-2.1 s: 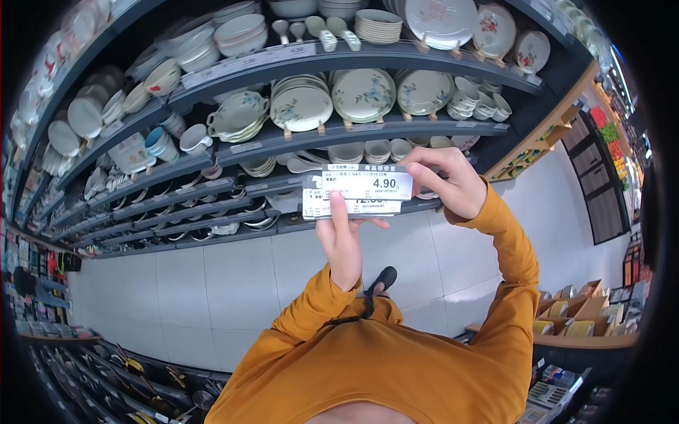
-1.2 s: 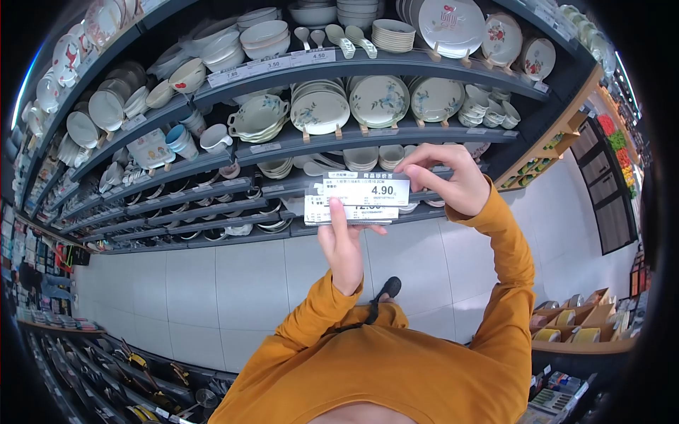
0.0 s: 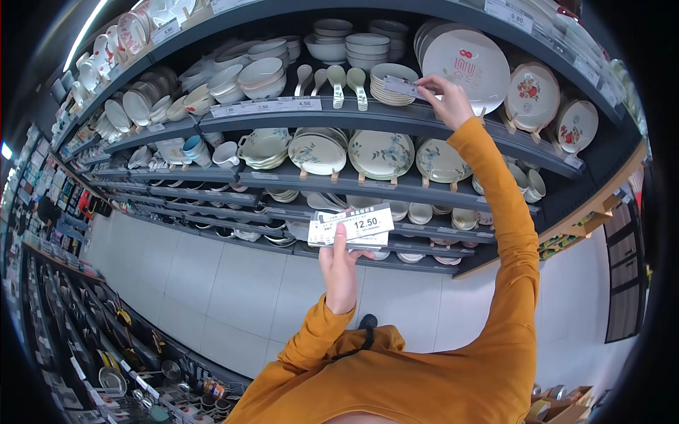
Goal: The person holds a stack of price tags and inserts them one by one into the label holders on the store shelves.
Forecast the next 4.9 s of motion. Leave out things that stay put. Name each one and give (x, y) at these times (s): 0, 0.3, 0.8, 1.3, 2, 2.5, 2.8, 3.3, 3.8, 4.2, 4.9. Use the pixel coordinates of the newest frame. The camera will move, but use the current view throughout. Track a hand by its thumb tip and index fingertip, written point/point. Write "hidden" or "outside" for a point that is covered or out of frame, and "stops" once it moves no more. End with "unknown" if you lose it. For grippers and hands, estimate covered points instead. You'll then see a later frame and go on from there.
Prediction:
stack of white price tags: (346, 234) (349, 228) (354, 223) (352, 226) (258, 233) (181, 243) (182, 264) (199, 290) (145, 225) (149, 220) (145, 225)
4.90 price tag: (403, 88) (396, 98) (396, 108) (397, 109) (397, 109) (397, 109) (397, 109) (397, 109) hidden hidden hidden
12.50 price tag: (355, 222) (355, 215) (359, 211) (365, 212) (280, 218) (195, 232) (196, 256) (202, 245) (198, 163) (202, 165) (202, 170)
6.50 price tag: hidden hidden hidden hidden hidden (182, 244) (184, 266) (200, 286) (147, 222) stops
left hand: (338, 226)/(350, 212) (337, 221)/(352, 208) (343, 215)/(357, 203) (352, 214)/(359, 198) (263, 227)/(273, 211) (181, 239)/(189, 232) (182, 263)/(190, 254) (195, 286)/(203, 285) (143, 221)/(151, 219) (149, 215)/(152, 219) (147, 220)/(149, 222)
right hand: (421, 90)/(421, 87) (412, 96)/(410, 93) (412, 101)/(410, 96) (388, 206)/(397, 205) (288, 211)/(299, 217) (189, 235)/(196, 226) (189, 257)/(192, 249) (196, 245)/(201, 242) (197, 162)/(200, 160) (200, 164)/(202, 162) (172, 178)/(176, 176)

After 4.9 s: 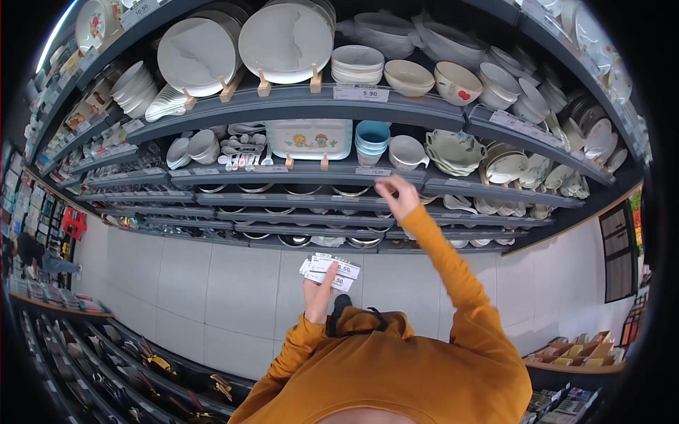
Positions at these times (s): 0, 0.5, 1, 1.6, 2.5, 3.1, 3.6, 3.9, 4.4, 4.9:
stack of white price tags: (329, 273) (369, 322) (374, 360) (314, 370) (230, 361) (160, 347) (126, 293) (114, 294) (86, 299) (74, 265)
6.50 price tag: (334, 266) (376, 308) (400, 325) (339, 329) (193, 302) (141, 297) (108, 261) (89, 263) (72, 265) (65, 232)
35.50 price tag: hidden hidden (378, 363) (318, 374) (232, 365) (161, 349) (127, 295) (114, 295) (87, 300) (74, 264)
left hand: (334, 265)/(336, 267) (378, 317)/(379, 317) (377, 357)/(383, 347) (311, 364)/(324, 356) (223, 354)/(229, 334) (146, 338)/(151, 328) (115, 286)/(123, 277) (105, 286)/(113, 279) (81, 294)/(87, 287) (72, 264)/(77, 259)
right hand: (381, 188)/(381, 184) (389, 319)/(392, 320) (410, 342)/(406, 338) (355, 363)/(360, 333) (199, 329)/(190, 300) (141, 303)/(135, 291) (105, 263)/(103, 255) (85, 263)/(85, 258) (68, 265)/(68, 261) (62, 231)/(62, 228)

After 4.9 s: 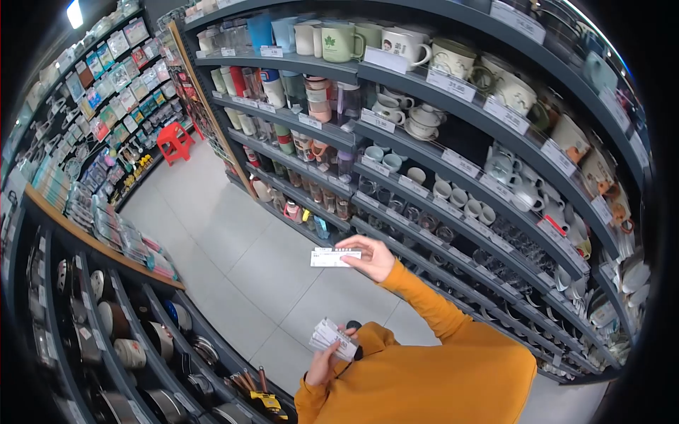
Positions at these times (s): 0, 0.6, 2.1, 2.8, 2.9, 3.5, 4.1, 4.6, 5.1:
stack of white price tags: (334, 340) (284, 209) (250, 193) (321, 282) (329, 301) (337, 344) (338, 355) (342, 353) (341, 350)
6.50 price tag: (335, 258) (318, 51) (339, 59) stops
35.50 price tag: (338, 340) (298, 220) (265, 207) (334, 290) (344, 305) (425, 304) (471, 290) (474, 289) (474, 282)
left hand: (339, 342)/(341, 327) (283, 206)/(298, 202) (251, 193)/(262, 192) (325, 288)/(332, 285) (334, 307)/(340, 303) (346, 349)/(357, 342) (342, 360)/(356, 351) (346, 358)/(358, 350) (345, 354)/(359, 346)
right hand: (345, 260)/(338, 247) (330, 51)/(332, 47) (296, 95)/(304, 97) (333, 300)/(336, 300) (345, 318)/(348, 318) (439, 332)/(440, 321) (495, 327)/(501, 309) (509, 324)/(507, 302) (507, 318)/(499, 303)

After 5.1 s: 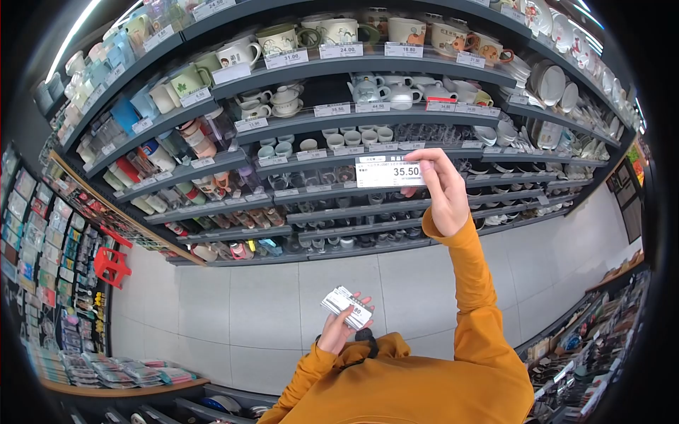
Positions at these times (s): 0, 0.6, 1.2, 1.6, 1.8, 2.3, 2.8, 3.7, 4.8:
stack of white price tags: (347, 307) (340, 304) (232, 306) (156, 304) (145, 294) (126, 251) (119, 245) (119, 254) (164, 319)
35.50 price tag: (392, 172) (373, 173) (187, 206) (116, 221) (103, 200) (86, 156) (94, 154) (96, 160) (96, 160)
11.80 price tag: (349, 307) (342, 303) (234, 304) (158, 303) (146, 293) (127, 250) (120, 245) (120, 252) (124, 265)
left hand: (352, 307)/(358, 295) (345, 303)/(352, 294) (234, 306)/(244, 298) (156, 303)/(164, 296) (144, 294)/(151, 286) (125, 250)/(130, 244) (117, 245)/(125, 240) (119, 255)/(123, 252) (167, 321)/(174, 319)
right hand: (425, 164)/(409, 161) (383, 178)/(385, 162) (182, 210)/(177, 192) (110, 222)/(110, 215) (101, 199)/(102, 195) (86, 153)/(88, 150) (91, 152)/(93, 149) (120, 254)/(125, 256) (124, 275)/(129, 270)

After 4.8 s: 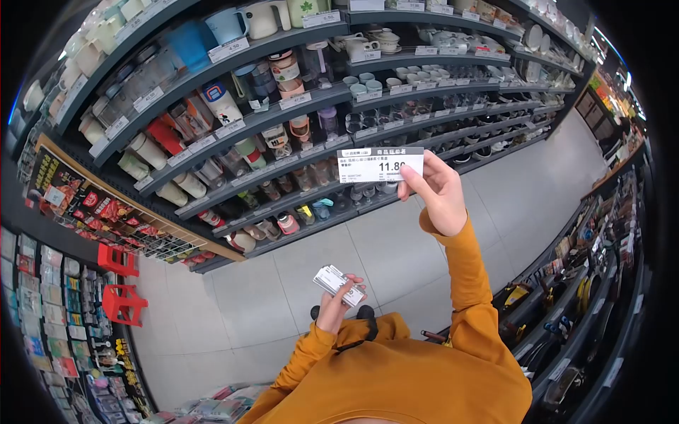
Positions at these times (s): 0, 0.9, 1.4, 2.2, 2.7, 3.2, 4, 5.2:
stack of white price tags: (338, 285) (388, 269) (452, 208) (533, 156) (560, 148) (582, 141) (587, 129) (587, 102)
11.80 price tag: (380, 164) (426, 207) (479, 196) (535, 173) (560, 161) (583, 153) (587, 135) (572, 67)
24.50 price tag: (342, 284) (391, 270) (454, 209) hidden hidden hidden hidden (587, 102)
left hand: (350, 282)/(353, 277) (393, 268)/(400, 263) (453, 197)/(463, 208) (542, 160)/(539, 163) (567, 151)/(564, 153) (587, 144)/(585, 146) (588, 126)/(588, 131) (588, 101)/(585, 101)
right hand: (405, 170)/(398, 166) (448, 210)/(442, 209) (494, 195)/(492, 194) (545, 163)/(545, 168) (569, 154)/(569, 158) (589, 152)/(589, 151) (593, 133)/(591, 130) (579, 69)/(578, 68)

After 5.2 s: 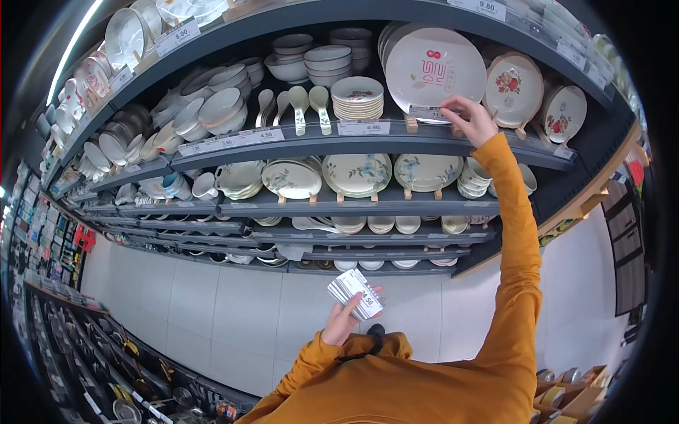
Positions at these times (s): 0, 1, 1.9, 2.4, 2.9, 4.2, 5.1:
stack of white price tags: (355, 295) (390, 270) (354, 276) (251, 302) (164, 317) (361, 315) (407, 306)
11.80 price tag: (433, 112) (438, 131) stops
24.50 price tag: (360, 291) (396, 267) (373, 261) (264, 286) (165, 306) (405, 234) (418, 203)
left hand: (359, 293)/(370, 283) (399, 272)/(400, 257) (374, 271)/(372, 258) (263, 300)/(266, 284) (166, 316)/(171, 305) (374, 317)/(375, 303) (416, 306)/(414, 290)
right hand: (444, 114)/(442, 110) (462, 136)/(459, 121) (406, 254)/(405, 256) (290, 279)/(298, 276) (174, 314)/(167, 293) (424, 239)/(422, 234) (433, 203)/(430, 194)

